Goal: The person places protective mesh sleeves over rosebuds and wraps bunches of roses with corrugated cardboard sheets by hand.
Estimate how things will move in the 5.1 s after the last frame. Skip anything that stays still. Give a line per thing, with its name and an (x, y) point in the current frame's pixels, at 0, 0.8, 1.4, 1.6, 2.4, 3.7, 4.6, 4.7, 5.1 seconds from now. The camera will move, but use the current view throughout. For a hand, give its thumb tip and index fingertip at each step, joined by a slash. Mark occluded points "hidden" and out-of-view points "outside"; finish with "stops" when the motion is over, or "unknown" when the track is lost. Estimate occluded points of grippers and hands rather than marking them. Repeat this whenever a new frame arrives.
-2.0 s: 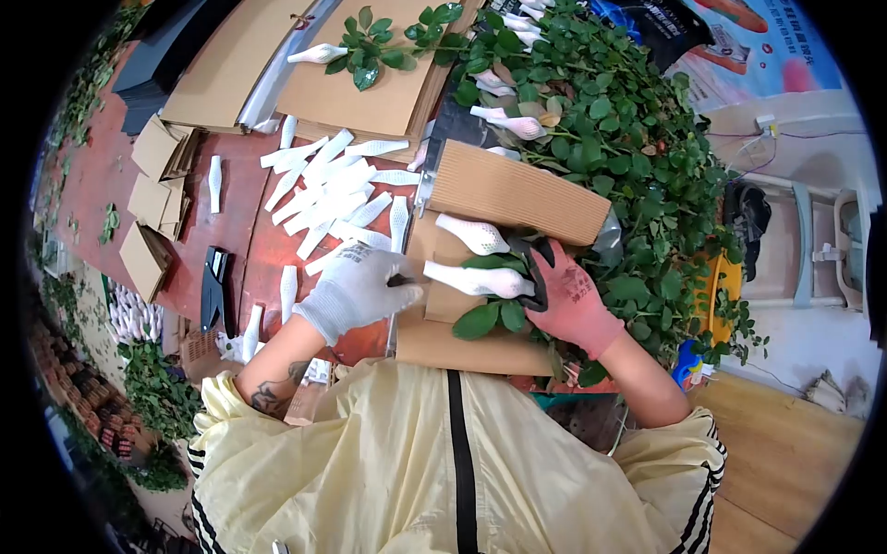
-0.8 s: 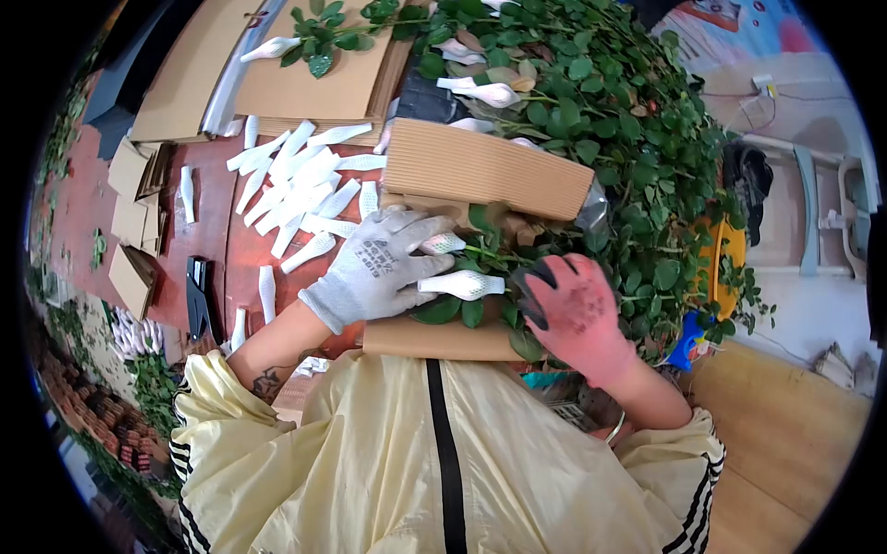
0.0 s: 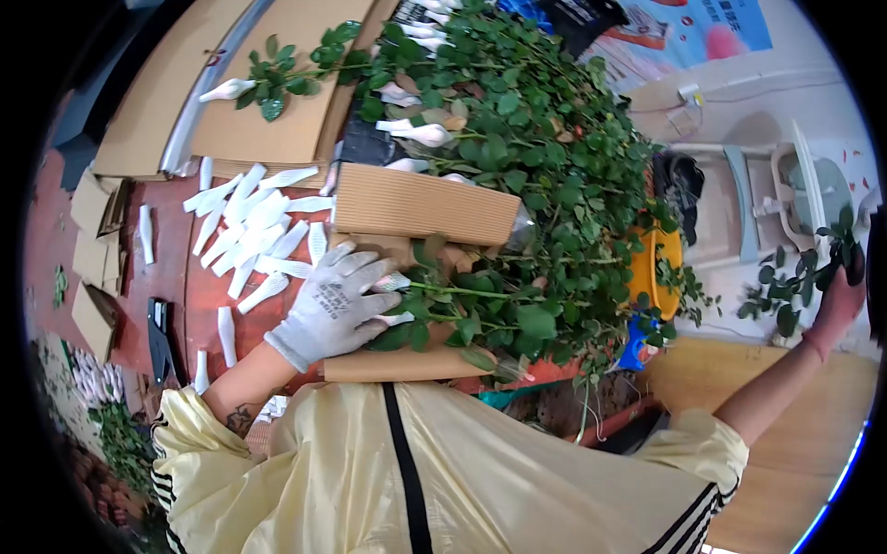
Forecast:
pink rose with leafy stem: (402, 319) (402, 319) (391, 304) (384, 301) stops
pink rose with leafy stem: (832, 256) (410, 339) (391, 336) (390, 334) (385, 326) (381, 332) (372, 332) stops
white mesh sleeve: hidden (383, 339) (371, 333) (371, 331) (373, 323) (365, 329) (312, 327) (290, 329) (290, 329)
white mesh sleeve: (395, 319) (395, 319) (387, 304) (381, 301) (368, 302) stops
white mesh sleeve: (392, 283) (395, 279) (397, 276) (398, 275) (382, 275) (378, 266) stops
left hand: (380, 328)/(393, 299) (368, 308)/(382, 287) (376, 308)/(375, 281) (377, 310)/(376, 284) (355, 291)/(362, 275) (333, 300)/(323, 300) (282, 328)/(280, 327) (262, 306)/(260, 288) (375, 391)/(371, 355)
right hand: (841, 265)/(851, 241) (441, 297)/(416, 277) (422, 350)/(398, 325) (409, 343)/(396, 322) (410, 339)/(408, 315) (408, 343)/(401, 317) (409, 340)/(398, 313) stops

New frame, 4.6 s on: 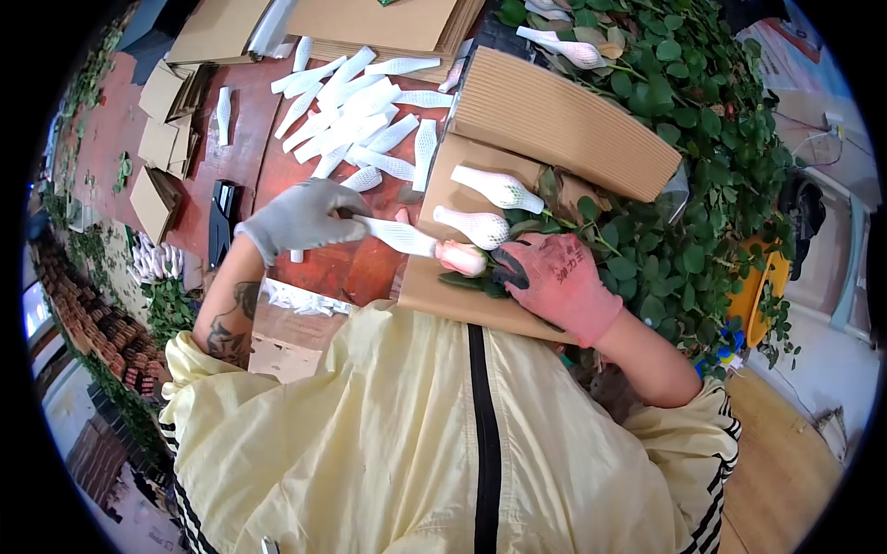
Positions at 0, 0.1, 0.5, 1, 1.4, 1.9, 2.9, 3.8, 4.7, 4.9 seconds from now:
pink rose with leafy stem: (492, 231) (492, 231) (492, 231) (492, 231) (475, 231) (496, 239) (528, 248) (545, 256) (508, 248) (499, 247)
white mesh sleeve: (398, 235) (370, 234) stops
white mesh sleeve: (473, 226) (473, 226) (473, 226) (473, 226) (458, 224) (484, 235) (506, 241) (519, 248) (476, 234) (465, 231)
left hand: (360, 233)/(358, 231) (340, 204)/(344, 182) (453, 336)/(460, 291) (459, 333)/(468, 293) (457, 335)/(463, 300) (374, 238)/(381, 213) (419, 254)/(425, 250) (415, 252)/(419, 250) (377, 229)/(388, 202) (421, 229)/(424, 222)
right hand: (508, 281)/(507, 247) (508, 281)/(505, 249) (515, 280)/(508, 254) (525, 292)/(510, 258) (506, 265)/(503, 217) (527, 278)/(519, 232) (544, 275)/(535, 225) (550, 276)/(549, 229) (534, 276)/(522, 227) (526, 271)/(514, 225)

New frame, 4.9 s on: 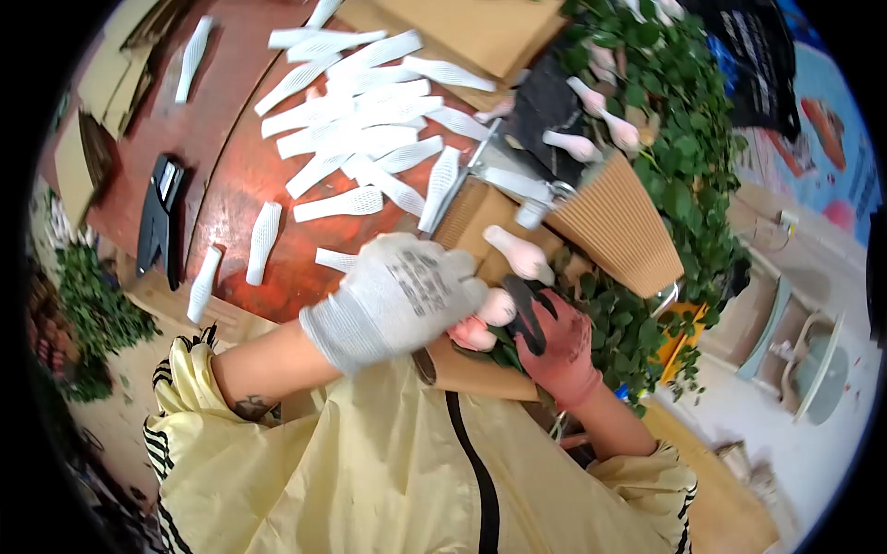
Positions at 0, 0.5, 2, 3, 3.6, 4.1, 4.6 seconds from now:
pink rose with leafy stem: (535, 266) (535, 266) (523, 273) (508, 280) hidden hidden hidden
white mesh sleeve: (495, 306) (478, 298) hidden hidden hidden hidden hidden
left hand: (455, 302)/(457, 293) (424, 281)/(423, 270) (492, 395)/(489, 337) (410, 217)/(438, 179) (532, 360)/(555, 308) (532, 349)/(542, 311) (535, 350)/(548, 311)
right hand: (523, 337)/(528, 298) (514, 336)/(524, 293) (544, 311)/(558, 274) (535, 314)/(538, 284) (692, 190)/(700, 164) outside unknown

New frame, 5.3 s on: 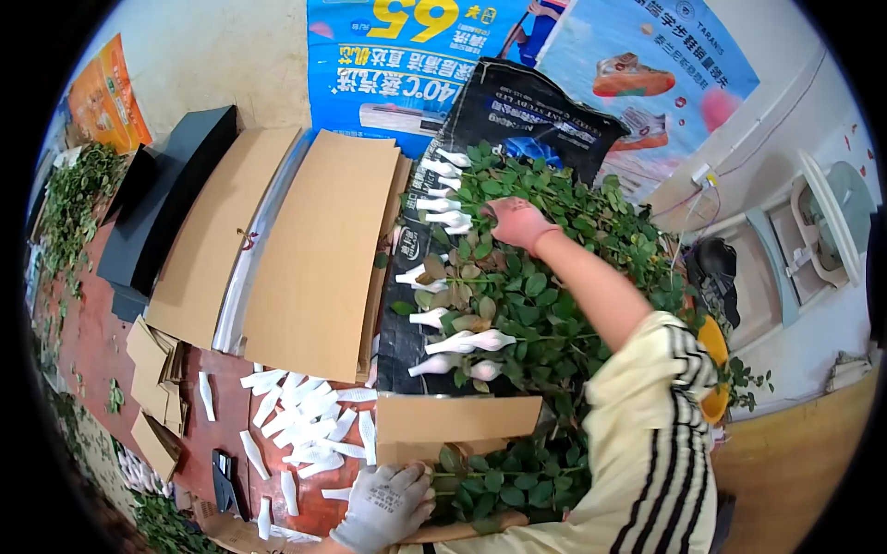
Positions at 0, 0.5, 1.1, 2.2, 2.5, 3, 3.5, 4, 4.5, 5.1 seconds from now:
leafy rose with sleeved bud: (468, 219) (498, 182) (480, 239) (473, 259) (473, 259) (473, 259) hidden hidden hidden hidden
pink rose with leafy stem: hidden hidden hidden (602, 121) (785, 196) (783, 220) (718, 404) (711, 391) (665, 453) (451, 458)
white mesh sleeve: hidden hidden hidden (603, 98) (672, 113) (823, 188) (718, 476) (718, 466) (605, 459) (418, 455)
right hand: (495, 226)/(486, 214) (525, 193)/(519, 184) (508, 244)/(496, 230) (614, 137)/(621, 117) (820, 190)/(824, 183) (804, 233)/(811, 212) (701, 432)/(737, 408) (695, 426)/(736, 390) (679, 485)/(670, 491) (476, 472)/(465, 443)

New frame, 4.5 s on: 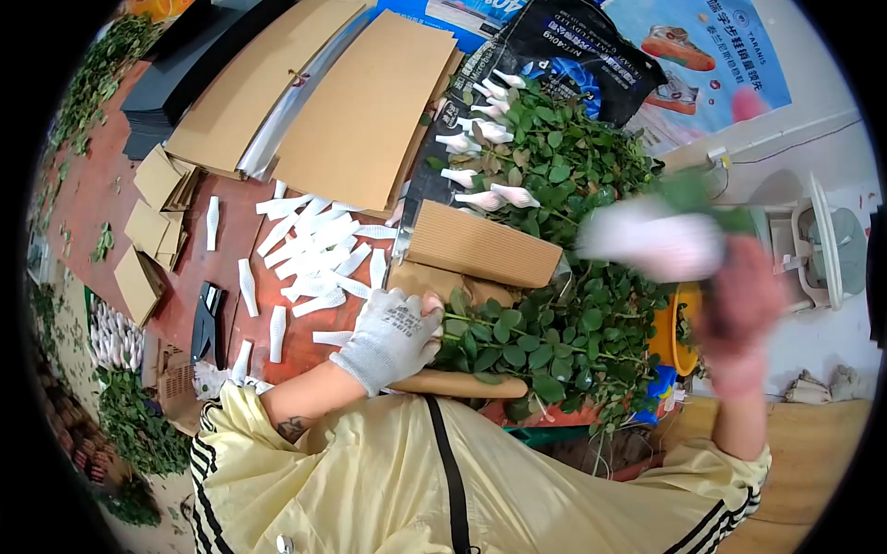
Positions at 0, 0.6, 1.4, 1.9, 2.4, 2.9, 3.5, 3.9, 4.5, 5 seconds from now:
pink rose with leafy stem: (700, 238) (469, 295) (451, 292) (446, 289) hidden hidden hidden hidden hidden hidden
white mesh sleeve: (651, 241) (434, 289) (431, 288) hidden hidden hidden hidden hidden hidden hidden
leafy rose with sleeved bud: hidden hidden hidden hidden hidden (512, 102) (530, 89) (487, 149) stops
leafy rose with sleeved bud: hidden (533, 88) (533, 88) (533, 88) (533, 88) (533, 88) (533, 88) (533, 88) (554, 73) (800, 211)
left hand: (433, 346)/(432, 309) (435, 343)/(431, 317) (409, 286)/(407, 273) (343, 269)/(336, 247) (447, 324)/(443, 301) (449, 320)/(449, 297) (452, 327)/(456, 300) (453, 325)/(453, 298) (453, 320)/(454, 299) (450, 328)/(447, 304)
right hand: (708, 291)/(711, 262) (488, 316)/(482, 284) (464, 317)/(453, 294) (469, 310)/(456, 288) (542, 305)/(515, 284) (541, 119)/(534, 110) (560, 112)/(561, 113) (532, 128)/(528, 127) (576, 87)/(574, 90) (768, 195)/(776, 195)

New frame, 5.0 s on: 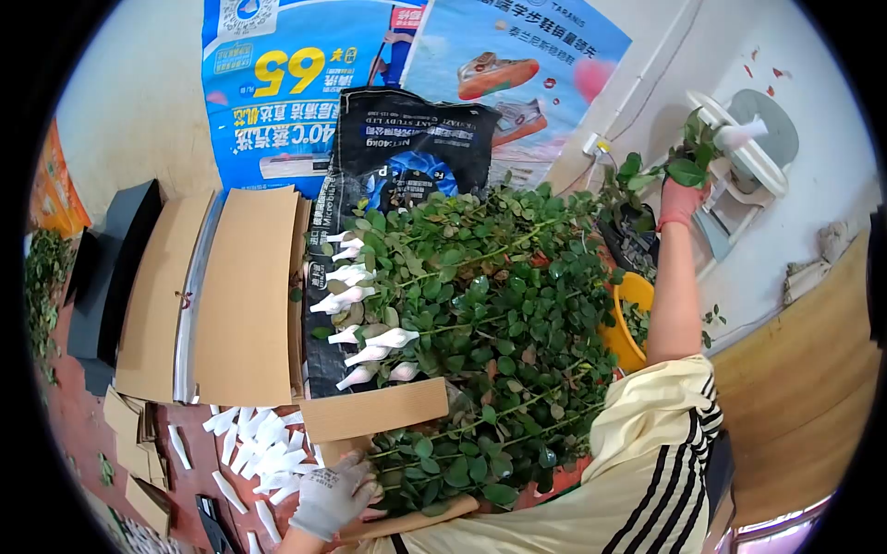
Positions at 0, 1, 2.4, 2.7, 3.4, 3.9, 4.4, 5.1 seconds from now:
leafy rose with sleeved bud: (690, 152) (704, 190) (736, 211) (562, 263) (444, 439) (444, 419) (681, 271) (560, 168)
left hand: (375, 489)/(367, 468) (370, 487)/(364, 460) (386, 265)/(366, 197) (497, 415)/(522, 276) (460, 472)/(470, 455) (459, 462)/(469, 440) (332, 327)/(330, 300) (372, 322)/(367, 297)
right hand: (648, 163)/(657, 154) (736, 226)/(733, 208) (753, 229)/(761, 207) (566, 271)/(565, 228) (453, 453)/(459, 405) (444, 431)/(452, 381) (729, 307)/(735, 278) (553, 187)/(570, 157)

